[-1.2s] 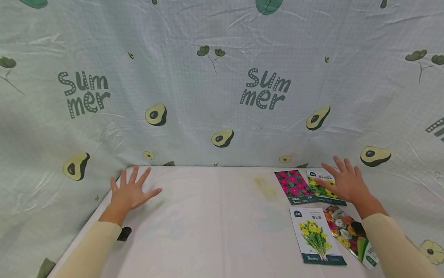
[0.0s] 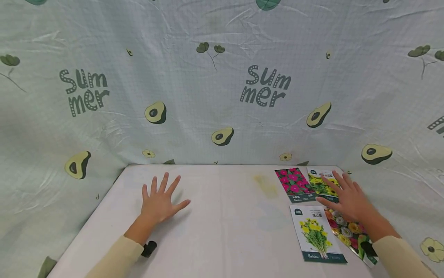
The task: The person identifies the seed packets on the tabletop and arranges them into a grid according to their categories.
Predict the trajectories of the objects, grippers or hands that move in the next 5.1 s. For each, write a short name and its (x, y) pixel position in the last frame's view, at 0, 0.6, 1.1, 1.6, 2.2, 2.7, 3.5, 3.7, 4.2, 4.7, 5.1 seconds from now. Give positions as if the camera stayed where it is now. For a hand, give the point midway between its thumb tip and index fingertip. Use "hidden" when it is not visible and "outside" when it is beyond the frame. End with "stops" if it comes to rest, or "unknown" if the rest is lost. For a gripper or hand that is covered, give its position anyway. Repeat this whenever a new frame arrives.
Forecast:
left hand: (182, 188) (205, 195) (227, 203) (250, 210) (274, 223) (286, 236) (306, 242) (311, 241) (321, 238) (327, 239) (329, 240)
right hand: (317, 187) (319, 196) (322, 205) (327, 213) (333, 221) (335, 224) stops

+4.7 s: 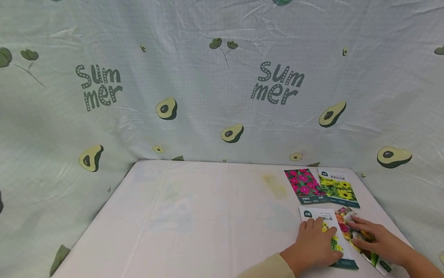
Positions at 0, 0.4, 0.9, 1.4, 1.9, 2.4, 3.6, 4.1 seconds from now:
white seed packet with yellow dandelions: (327, 237) (326, 236) (325, 237) (323, 237) (321, 238) (317, 239) (304, 238) (301, 238)
left hand: (337, 243) (339, 245) (337, 246) (335, 245) (333, 246) (331, 247) (317, 246) (313, 246)

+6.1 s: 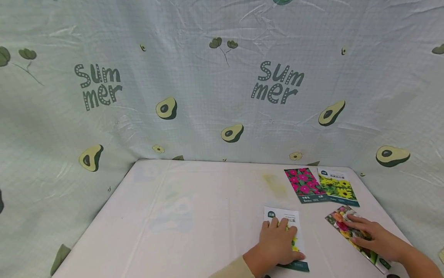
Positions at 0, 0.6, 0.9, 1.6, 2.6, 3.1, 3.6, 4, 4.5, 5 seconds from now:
white seed packet with yellow dandelions: (284, 238) (278, 237) (274, 237) (266, 236) (252, 235) (247, 234) (242, 233) (238, 232) (233, 232) (229, 231)
left hand: (299, 245) (294, 244) (290, 244) (281, 242) (267, 240) (261, 238) (255, 237) (252, 236) (247, 236) (243, 236)

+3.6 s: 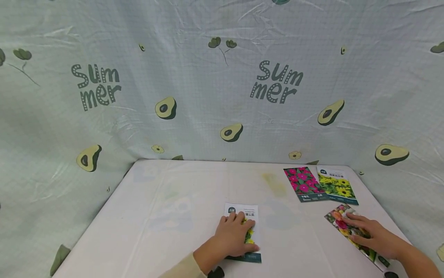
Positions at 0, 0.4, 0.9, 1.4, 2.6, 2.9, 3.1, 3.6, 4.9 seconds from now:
white seed packet with yellow dandelions: (241, 232) (238, 231) (233, 231) (229, 230) (220, 231) stops
left hand: (255, 235) (252, 235) (247, 235) (243, 234) (233, 235) stops

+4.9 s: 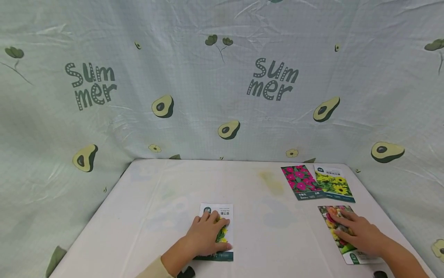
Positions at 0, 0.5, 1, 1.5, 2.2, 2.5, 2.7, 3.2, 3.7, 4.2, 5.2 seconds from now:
seed packet with multicolored flowers: (347, 234) (346, 234) (343, 235) (341, 235) (336, 235) (333, 234) (330, 234) (326, 234) (320, 233) (314, 232) (301, 231)
right hand: (328, 225) (327, 224) (325, 225) (323, 225) (316, 225) (313, 225) (310, 225) (305, 225) (300, 225) (294, 224) (281, 223)

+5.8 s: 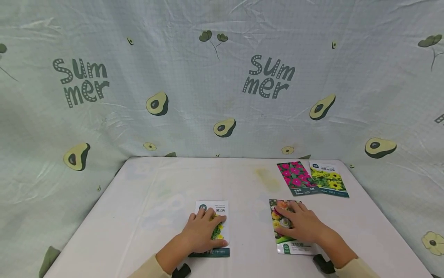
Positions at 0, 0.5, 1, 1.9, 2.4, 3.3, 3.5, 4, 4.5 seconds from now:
seed packet with multicolored flowers: (291, 226) (289, 226) (286, 226) (277, 226) (274, 226) (267, 227) (266, 227) (263, 227) (261, 227)
right hand: (272, 219) (269, 219) (267, 220) (258, 221) (254, 221) (249, 222) (247, 222) (244, 222) (242, 223)

